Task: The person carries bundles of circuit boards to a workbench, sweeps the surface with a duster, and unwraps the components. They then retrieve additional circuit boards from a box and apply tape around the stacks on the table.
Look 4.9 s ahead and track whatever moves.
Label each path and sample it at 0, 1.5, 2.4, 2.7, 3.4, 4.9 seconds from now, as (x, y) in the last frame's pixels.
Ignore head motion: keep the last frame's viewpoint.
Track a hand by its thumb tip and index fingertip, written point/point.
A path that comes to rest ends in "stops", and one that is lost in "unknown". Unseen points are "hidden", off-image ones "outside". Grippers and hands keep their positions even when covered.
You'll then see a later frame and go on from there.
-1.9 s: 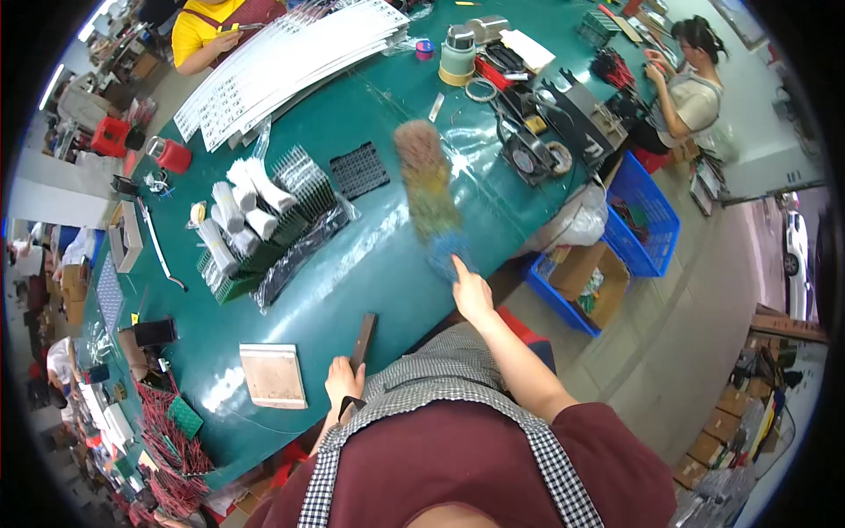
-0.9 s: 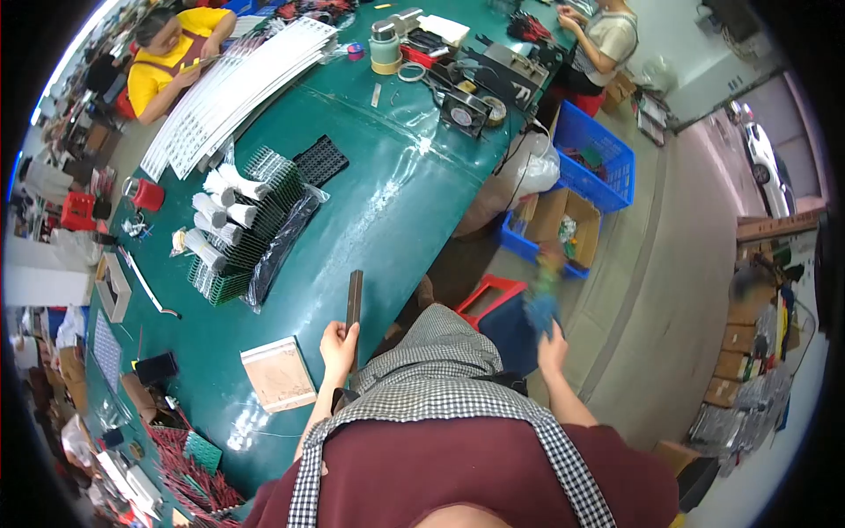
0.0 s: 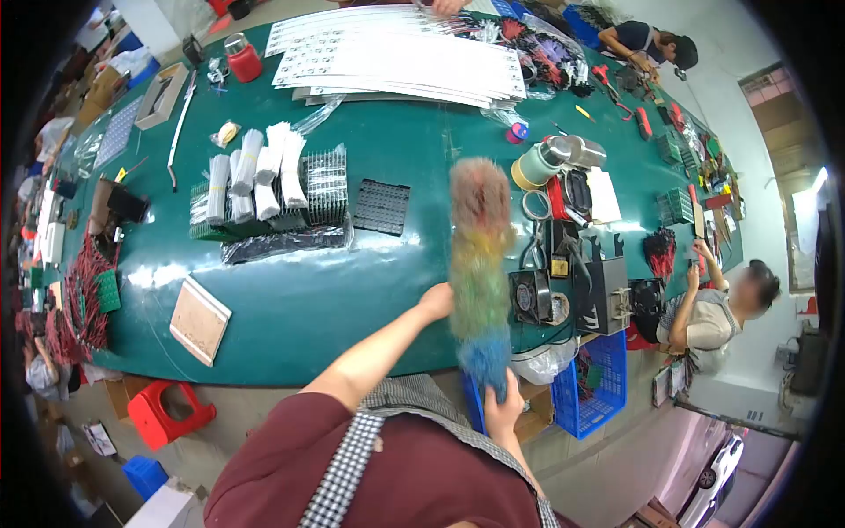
multicolored feather duster: (481, 271) (53, 309) (92, 182) (112, 170) (123, 160) (123, 160)
bunch of white and gray wire bundles: (256, 176) (256, 176) (256, 176) (256, 176) (256, 176) (205, 179)
left hand: (459, 299)/(458, 290) (74, 366)/(71, 362) (85, 179)/(85, 186) (118, 154)/(122, 156) (180, 211)/(170, 202) (201, 196)/(180, 177)
right hand: (488, 395)/(506, 374) (184, 384)/(180, 368) (239, 378)/(244, 369) (241, 389)/(247, 381) (313, 212)/(331, 208) (203, 187)/(216, 171)

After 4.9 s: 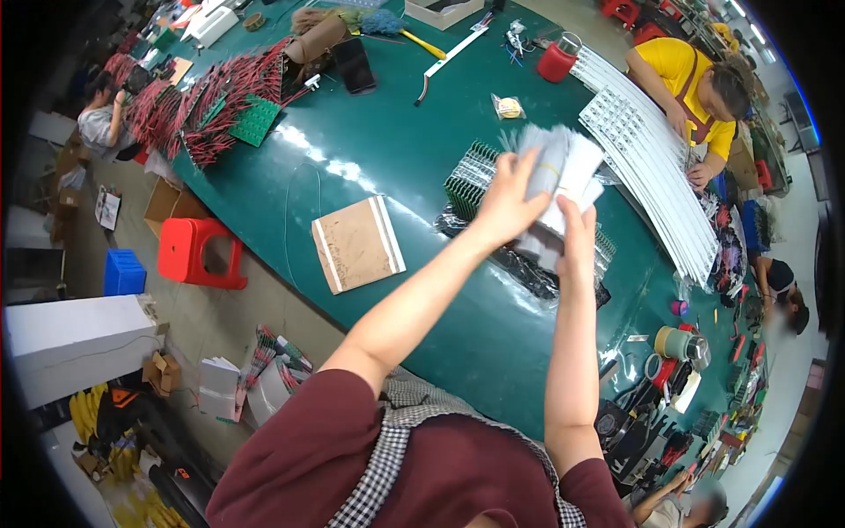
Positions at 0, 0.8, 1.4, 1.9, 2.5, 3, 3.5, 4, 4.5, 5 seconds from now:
bunch of white and gray wire bundles: (554, 185) (340, 158) stops
tall wrapped stack of green circuit boards: (478, 182) (478, 182) (500, 194) (485, 311) (479, 320) (467, 295) (472, 295) (468, 308) stops
wrapped stack of green circuit boards: hidden (565, 231) (571, 236) (555, 341) (506, 345) (468, 325) (489, 328) (519, 350) (557, 402) (554, 387)
wrapped stack of green circuit boards: (598, 251) (598, 251) (591, 257) (586, 354) (511, 359) (457, 375) (493, 375) (571, 383) (608, 435) (593, 425)
left hand: (540, 195)/(526, 148) (323, 148)/(329, 132) (506, 181)/(493, 162) (448, 279)/(459, 277) (466, 307)/(472, 287) (417, 330)/(441, 301) (451, 339)/(455, 297) (507, 366)/(519, 319) (550, 402)/(561, 333) (558, 406)/(557, 341)
right hand: (556, 196)/(561, 186) (406, 225)/(414, 217) (602, 259)/(594, 251) (585, 362)/(633, 342) (493, 391)/(524, 355) (445, 421)/(515, 392) (501, 403)/(509, 365) (593, 403)/(570, 374) (609, 430)/(593, 398) (602, 437)/(588, 405)

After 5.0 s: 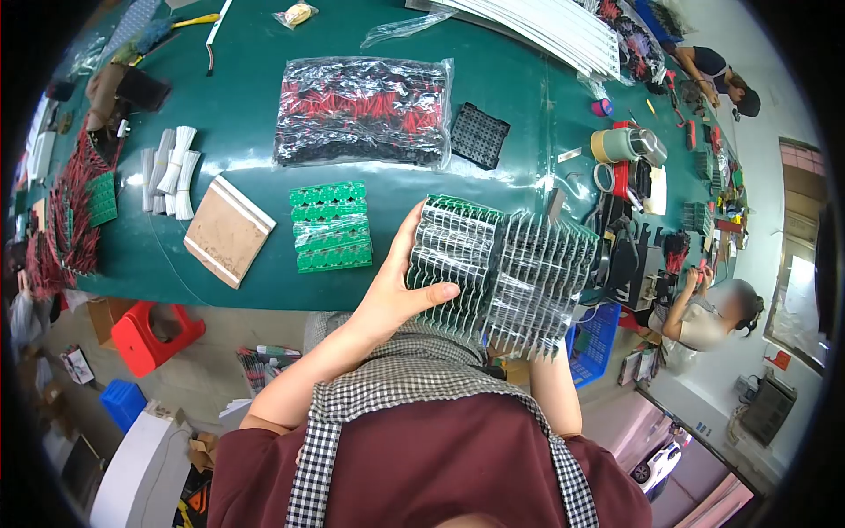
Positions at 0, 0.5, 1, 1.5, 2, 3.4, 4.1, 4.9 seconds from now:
wrapped stack of green circuit boards: (456, 261) (415, 269) (319, 306) (317, 332) (350, 366) (340, 377) (347, 320) (194, 455)
wrapped stack of green circuit boards: (539, 284) (515, 281) (472, 267) (411, 208) (413, 201) stops
left hand: (460, 289)/(425, 206) (412, 285)/(385, 219) (276, 330)/(287, 271) (257, 328)/(282, 281) (290, 387)/(332, 292) (291, 385)/(332, 301) (313, 364)/(271, 259) (192, 484)/(166, 436)
right hand: (566, 291)/(527, 259) (543, 277)/(508, 259) (504, 254)/(477, 247) (429, 211)/(441, 194) (350, 320)/(330, 298) (353, 337)/(334, 305) (423, 257)/(372, 223) (178, 431)/(168, 421)

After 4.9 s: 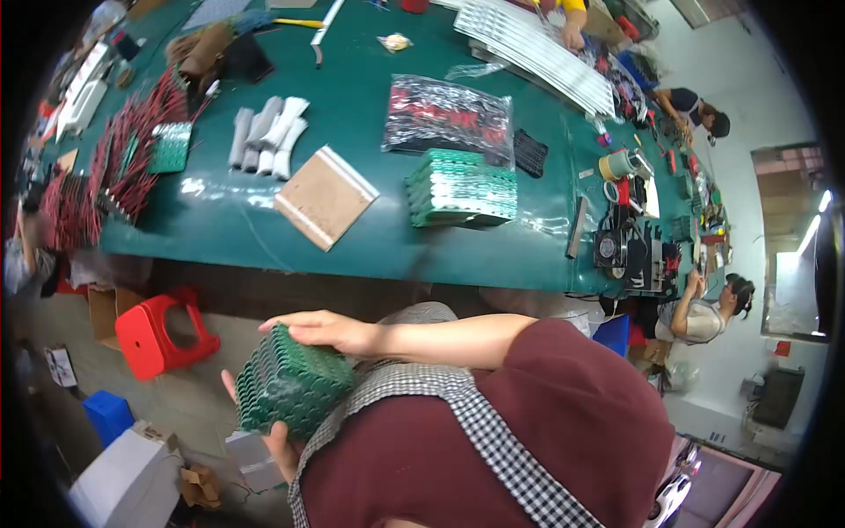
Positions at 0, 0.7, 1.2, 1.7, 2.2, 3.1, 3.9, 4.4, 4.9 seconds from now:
wrapped stack of green circuit boards: (291, 384) (196, 470) outside (87, 475) hidden hidden hidden hidden hidden
left hand: (282, 426)/(231, 374) (196, 494)/(195, 477) outside (89, 473)/(82, 480) unknown
right hand: (291, 333)/(262, 333) (160, 439)/(185, 448) (105, 377)/(111, 374) (143, 349)/(147, 349) (43, 354)/(44, 349) unknown

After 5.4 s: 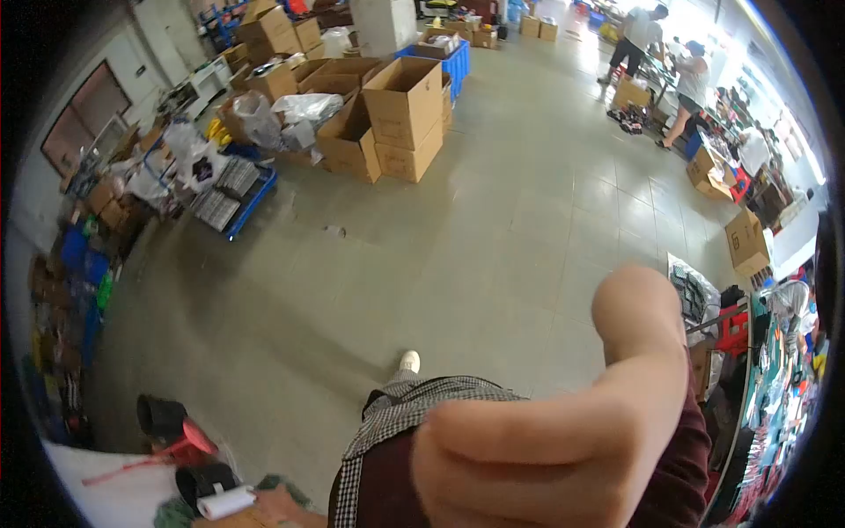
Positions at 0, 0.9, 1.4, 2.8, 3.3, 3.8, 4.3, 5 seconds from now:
wrapped stack of green circuit boards: (280, 492) (407, 54) (493, 12) outside outside outside (292, 33) (300, 44)
left hand: (285, 471)/(252, 474) (412, 54)/(396, 41) (492, 12)/(485, 6) outside outside (338, 9)/(336, 10) (348, 7)/(349, 7) (324, 14)/(326, 14)
right hand: (469, 504)/(449, 479) outside outside outside outside outside (293, 31)/(288, 33) (288, 44)/(285, 46)

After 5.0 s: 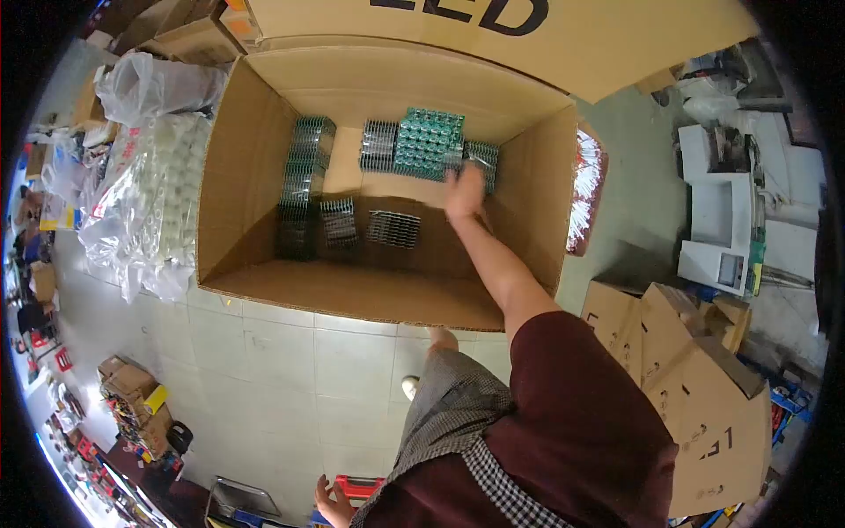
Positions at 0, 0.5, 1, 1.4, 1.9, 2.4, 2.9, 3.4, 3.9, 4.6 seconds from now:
wrapped stack of green circuit boards: (481, 169) (473, 166) (486, 221) (217, 516) (108, 482) (101, 455) (40, 344) hidden hidden hidden
left hand: (334, 483)/(320, 476) (360, 477)/(345, 467) (328, 484)/(312, 473) (259, 516)/(245, 508) (118, 501)/(114, 483) (104, 467)/(100, 450) (38, 348)/(43, 342) (40, 299)/(46, 305) unknown
right hand: (442, 181)/(461, 167) (462, 161)/(505, 151) (518, 196)/(510, 199) (229, 527)/(187, 476) (110, 475)/(94, 448) unknown

